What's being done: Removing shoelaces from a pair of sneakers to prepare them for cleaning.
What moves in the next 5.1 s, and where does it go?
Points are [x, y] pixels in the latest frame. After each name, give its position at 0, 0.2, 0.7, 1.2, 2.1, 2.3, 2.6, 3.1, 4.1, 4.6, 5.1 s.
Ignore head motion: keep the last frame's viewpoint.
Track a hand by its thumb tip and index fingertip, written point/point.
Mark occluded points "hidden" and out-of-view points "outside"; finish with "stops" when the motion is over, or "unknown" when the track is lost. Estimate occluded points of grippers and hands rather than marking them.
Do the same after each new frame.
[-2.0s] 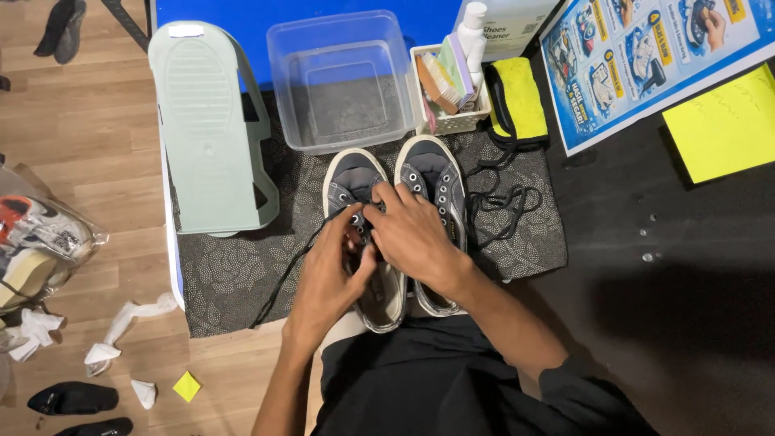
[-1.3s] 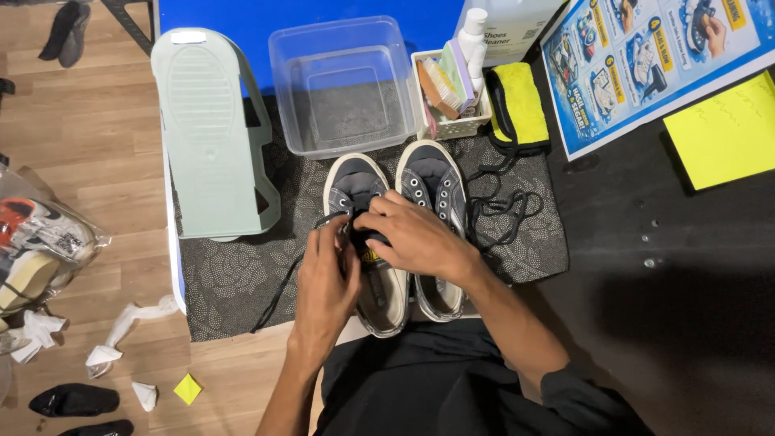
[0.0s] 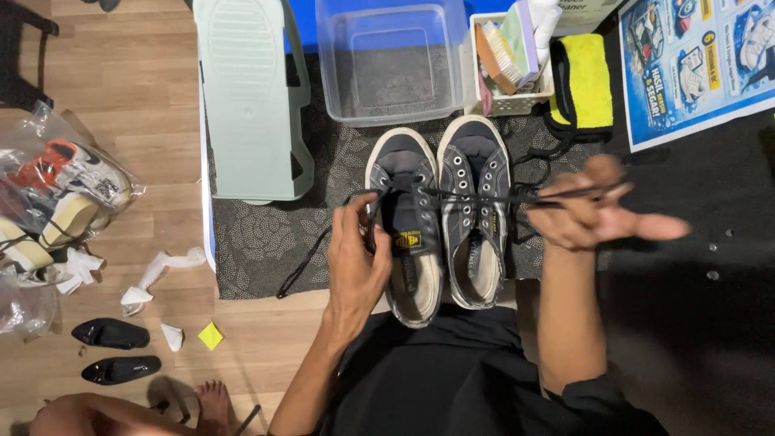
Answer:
gray canvas sneaker: [406, 225] [404, 226] [411, 222] [408, 224] [401, 222] [400, 223] [403, 223] [393, 226] [400, 210] [404, 212] [407, 212]
black shoelace: [472, 197] [502, 194] [443, 181] [399, 183] [347, 141] [323, 152] [307, 168] [324, 222] [347, 212] [380, 197] [430, 186]
left hand: [375, 228]/[372, 197] [381, 230]/[381, 201] [405, 189]/[397, 187] [375, 162]/[380, 184] [237, 94]/[302, 84] [189, 84]/[212, 70] [65, 134]/[47, 145] [285, 294]/[292, 232] [409, 255]/[412, 233] [411, 260]/[414, 214] [411, 257]/[413, 212]
right hand: [680, 231]/[612, 197] [725, 250]/[675, 211] [531, 232]/[554, 186] [442, 214]/[437, 198] [449, 211]/[439, 192] [449, 210]/[442, 193] [454, 211]/[448, 190] [397, 206]/[393, 173] [415, 203]/[404, 198] [504, 213]/[455, 203] [643, 240]/[530, 171]

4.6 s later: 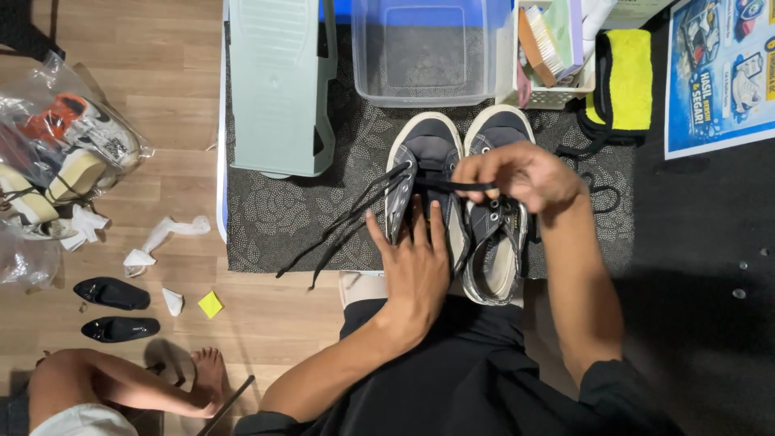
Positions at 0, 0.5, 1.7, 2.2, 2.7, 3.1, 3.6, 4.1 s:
gray canvas sneaker: [425, 200] [427, 200] [421, 209] [421, 209] [424, 211] [422, 214] stops
black shoelace: [406, 182] [462, 175] [504, 201] [384, 166] [372, 178] [299, 200] [339, 212] [365, 166]
left hand: [426, 249]/[434, 203] [426, 246]/[432, 200] [392, 171]/[392, 168] [359, 171]/[368, 171] [333, 194]/[335, 201] [113, 247]/[107, 247] [311, 217]/[316, 192] [346, 165]/[358, 169]
right hand: [534, 210]/[481, 194] [681, 251]/[570, 169] [543, 273]/[555, 282] [448, 221]/[466, 183] [451, 209]/[453, 188] [460, 204]/[460, 180] [450, 207]/[448, 192] [455, 206]/[450, 190]

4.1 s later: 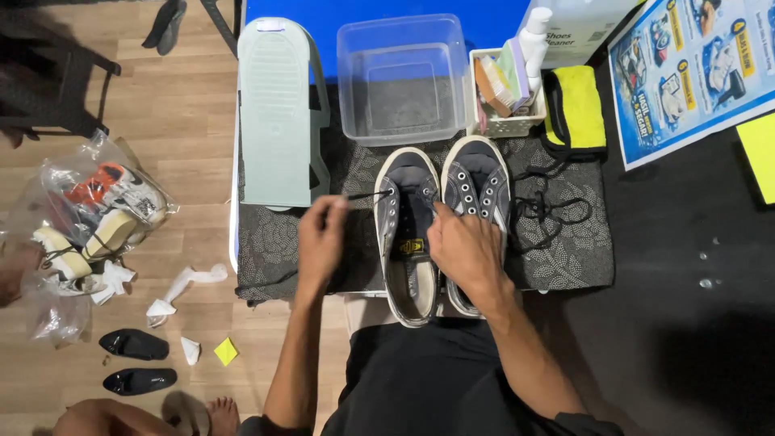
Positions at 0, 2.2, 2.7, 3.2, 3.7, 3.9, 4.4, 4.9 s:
gray canvas sneaker: [407, 235] [406, 240] [407, 231] [395, 233] [360, 236] [347, 238] [350, 234] [346, 243]
gray canvas sneaker: [476, 206] [476, 206] [476, 206] [477, 214] [471, 221] [456, 216] [445, 212] [445, 217]
black shoelace: [357, 196] [657, 163] [549, 184] stops
left hand: [340, 196]/[352, 199] [394, 226]/[370, 182] [390, 252]/[385, 195] [361, 245]/[366, 200] [326, 243]/[331, 208] [314, 237]/[322, 207] [334, 240]/[332, 214] [435, 307]/[449, 279]
right hand: [437, 223]/[435, 212] [768, 55]/[677, 58] [567, 164]/[556, 171] [476, 254]/[484, 211] [519, 239]/[514, 209] [499, 240]/[497, 210] [480, 241]/[476, 227] [559, 48]/[569, 30]

